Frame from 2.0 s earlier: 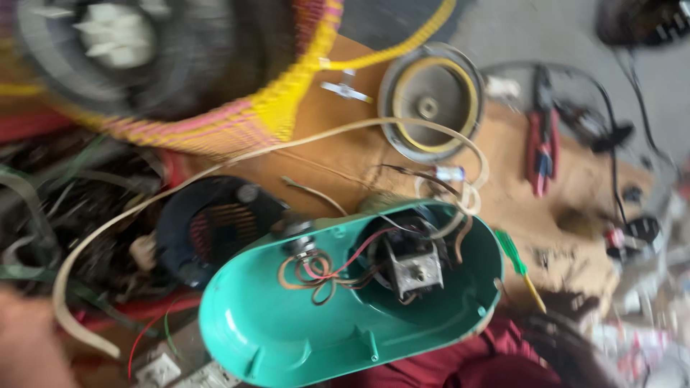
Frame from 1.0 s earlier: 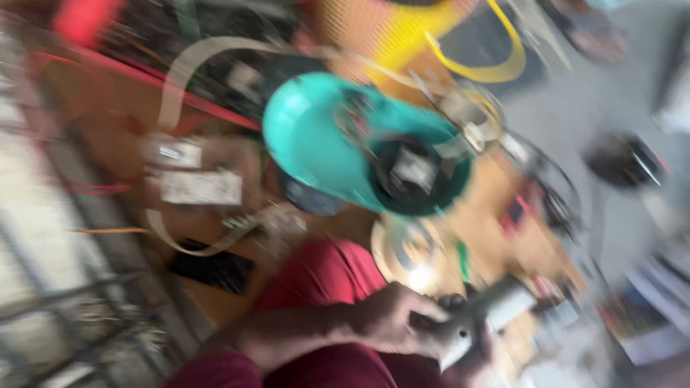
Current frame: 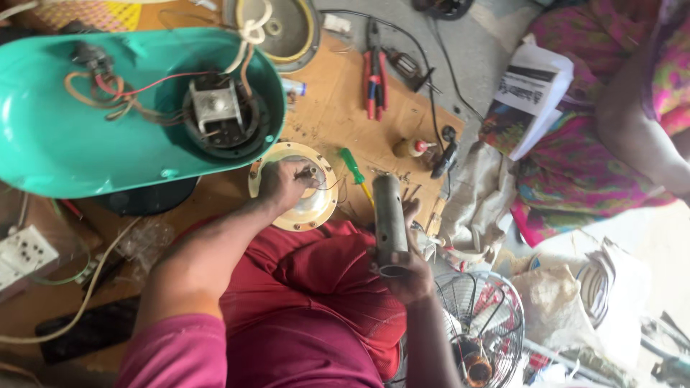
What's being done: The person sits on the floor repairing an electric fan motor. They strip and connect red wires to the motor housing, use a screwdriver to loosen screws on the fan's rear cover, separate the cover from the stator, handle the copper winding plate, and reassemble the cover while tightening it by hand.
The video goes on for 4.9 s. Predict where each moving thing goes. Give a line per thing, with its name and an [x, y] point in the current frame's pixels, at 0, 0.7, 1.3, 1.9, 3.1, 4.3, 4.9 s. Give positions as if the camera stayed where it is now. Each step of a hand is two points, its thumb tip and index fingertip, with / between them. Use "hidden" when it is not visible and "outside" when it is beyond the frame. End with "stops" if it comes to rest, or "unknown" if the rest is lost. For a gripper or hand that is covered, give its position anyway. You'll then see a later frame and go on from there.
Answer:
grey metal pipe: [389, 224] [447, 119] [580, 160] [421, 137] [446, 135] [332, 231] [332, 231]
round beige fan motor housing with stator: [294, 186] [372, 153] [373, 152] [360, 163] [351, 156] [374, 149] [408, 181]
left hand: [320, 181]/[316, 173] [409, 134]/[370, 42] [401, 134]/[359, 38] [391, 130]/[356, 42] [376, 148]/[332, 63] [321, 106]/[325, 92] [353, 131]/[338, 95]
right hand: [397, 257]/[398, 213] [448, 203]/[493, 121] [474, 181]/[552, 134] [429, 200]/[461, 137] [416, 196]/[473, 138] [458, 177]/[415, 148] [437, 189]/[408, 153]

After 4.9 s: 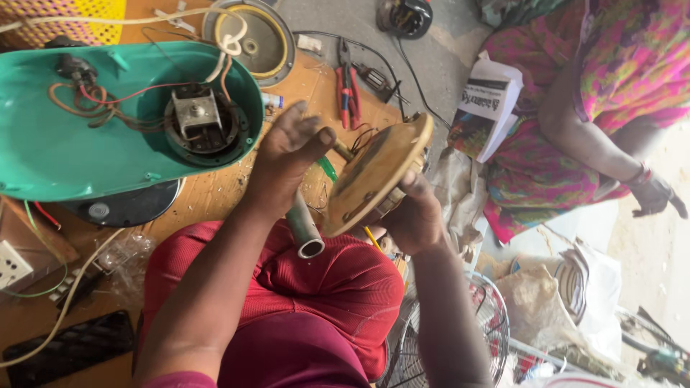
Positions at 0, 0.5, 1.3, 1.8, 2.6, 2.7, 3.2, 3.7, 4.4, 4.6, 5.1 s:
round beige fan motor housing with stator: [377, 176] [391, 251] [404, 271] [410, 286] [402, 289] [400, 288] [429, 266] [375, 208] [346, 201] [342, 201] [355, 194]
left hand: [325, 133]/[311, 104] [422, 234]/[406, 210] [432, 259]/[433, 247] [440, 281]/[431, 268] [482, 294]/[456, 278] [484, 292]/[460, 280] [415, 263]/[417, 220] [367, 193]/[373, 165] [329, 165]/[328, 161] [321, 164]/[318, 161] [370, 215]/[351, 190]
right hand: [402, 179]/[377, 152] [372, 290]/[413, 220] [396, 286]/[406, 259] [404, 305]/[387, 283] [448, 319]/[412, 281] [449, 319]/[414, 281] [463, 284]/[431, 238] [382, 243]/[381, 195] [345, 232]/[372, 188] [329, 232]/[372, 190] [343, 211]/[376, 191]

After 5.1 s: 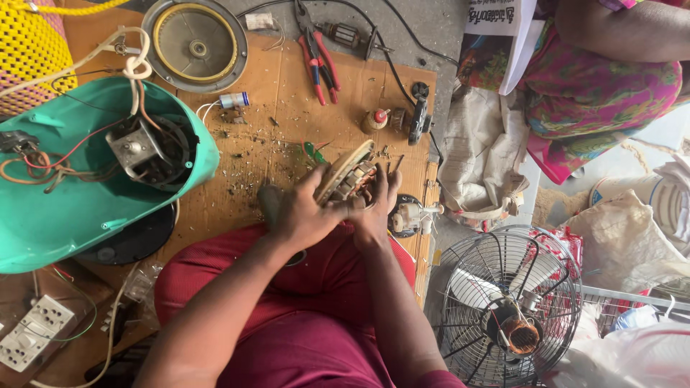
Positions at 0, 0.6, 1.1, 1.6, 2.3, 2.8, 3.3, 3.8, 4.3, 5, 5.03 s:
grey metal pipe: [274, 211] [274, 211] [274, 211] [274, 211] [274, 211] [274, 211] [274, 211] [274, 211] [337, 124] [405, 29] [421, 25]
round beige fan motor housing with stator: [347, 178] [303, 180] [309, 186] [312, 184] [321, 184] [309, 189] [334, 213] [269, 189] [259, 203] [289, 215] [290, 215]
left hand: [358, 203]/[338, 177] [277, 170]/[282, 164] [302, 186]/[296, 168] [306, 190]/[295, 164] [321, 179]/[309, 167] [307, 163]/[300, 161] [316, 259]/[325, 173] [260, 217]/[249, 170] [218, 219]/[225, 198] [272, 222]/[271, 209] [271, 222]/[268, 209]
right hand: [341, 198]/[380, 164] [371, 181]/[367, 170] [354, 189]/[347, 171] [351, 188]/[348, 169] [366, 182]/[390, 171] [355, 185]/[369, 176] [362, 198]/[335, 183] [380, 172]/[325, 198] [309, 217]/[300, 200] [445, 29]/[452, 25] [452, 27]/[461, 21]

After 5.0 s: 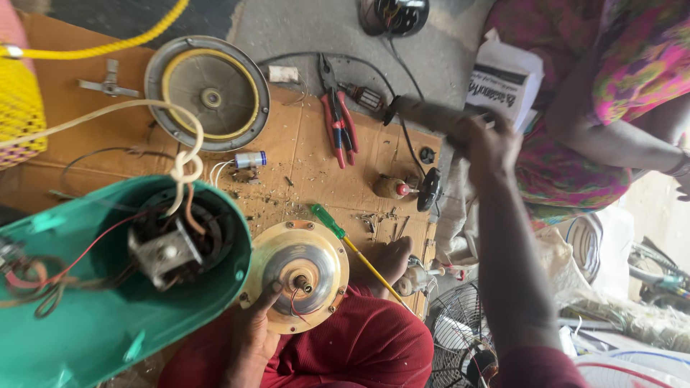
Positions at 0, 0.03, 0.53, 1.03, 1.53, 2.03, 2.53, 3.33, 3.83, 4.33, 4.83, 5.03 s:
grey metal pipe: [437, 116] [450, 113] [445, 110] [441, 126] stops
round beige fan motor housing with stator: [294, 277] [295, 277] [277, 273] [273, 258] [292, 255] [290, 253] stops
left hand: [279, 288]/[271, 267] [278, 288]/[268, 267] [263, 288]/[247, 269] [262, 275]/[247, 258] [297, 270]/[301, 257] [295, 258]/[293, 244] [298, 259]/[288, 247] [301, 259]/[285, 249] [305, 260]/[280, 246] [315, 265]/[284, 245] [319, 269]/[292, 248] [318, 267]/[292, 248]
right hand: [466, 116]/[470, 110] [471, 114]/[476, 107] [454, 111]/[474, 91] [409, 190]/[408, 187] [321, 262]/[327, 250] [305, 247]/[307, 239] [318, 236]/[314, 229] [312, 254]/[311, 256] [310, 246]/[308, 249] [307, 248]/[301, 239] [313, 244]/[315, 244] [310, 251]/[309, 245]

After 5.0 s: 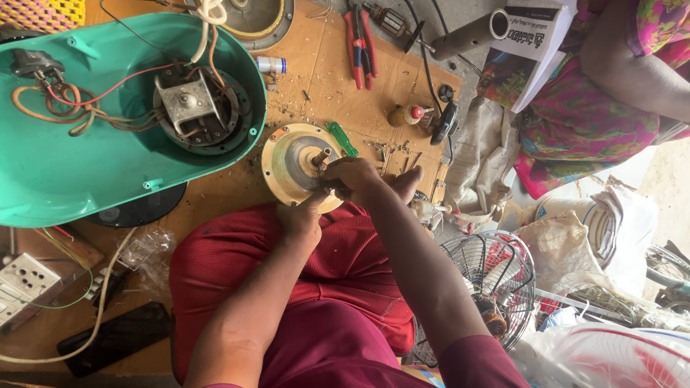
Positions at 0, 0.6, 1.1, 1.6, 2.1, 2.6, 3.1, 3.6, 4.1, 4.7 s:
left hand: [328, 187]/[305, 171] [326, 184]/[304, 170] [329, 186]/[303, 172] [327, 187]/[301, 175] [328, 188]/[302, 175] [326, 188]/[299, 176] [327, 190]/[298, 175] [325, 192]/[298, 177] [322, 189]/[299, 176] [306, 178]/[300, 158]
right hand: [322, 170]/[321, 166] [323, 158]/[314, 159] [314, 160]/[310, 160] [322, 164]/[315, 162] [316, 155]/[309, 154] [320, 167]/[321, 164] [316, 159]/[315, 151] [321, 163]/[321, 162] [315, 165]/[314, 158] [303, 172]/[303, 160]

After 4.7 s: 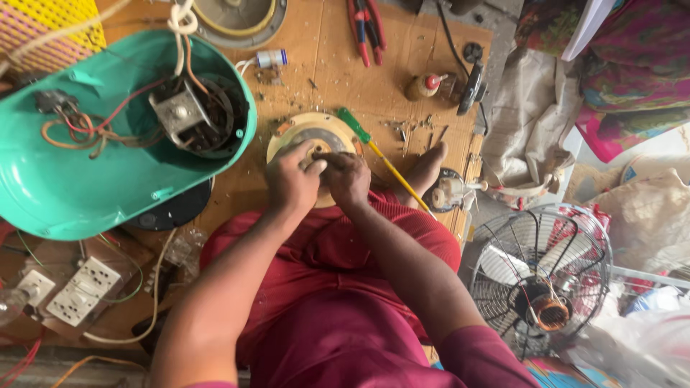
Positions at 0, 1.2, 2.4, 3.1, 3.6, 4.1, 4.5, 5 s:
left hand: [323, 167]/[315, 148] [320, 142]/[318, 135] [328, 179]/[334, 169] [320, 147]/[321, 141] [311, 139]/[315, 136] [302, 140]/[305, 136] [301, 136]/[305, 133] [296, 125]/[297, 126]
right hand: [322, 161]/[321, 149] [321, 163]/[322, 157] [336, 178]/[341, 177] [318, 182]/[314, 169] [319, 182]/[316, 174] [347, 177]/[343, 169] [361, 173]/[363, 173] [368, 165]/[374, 165]

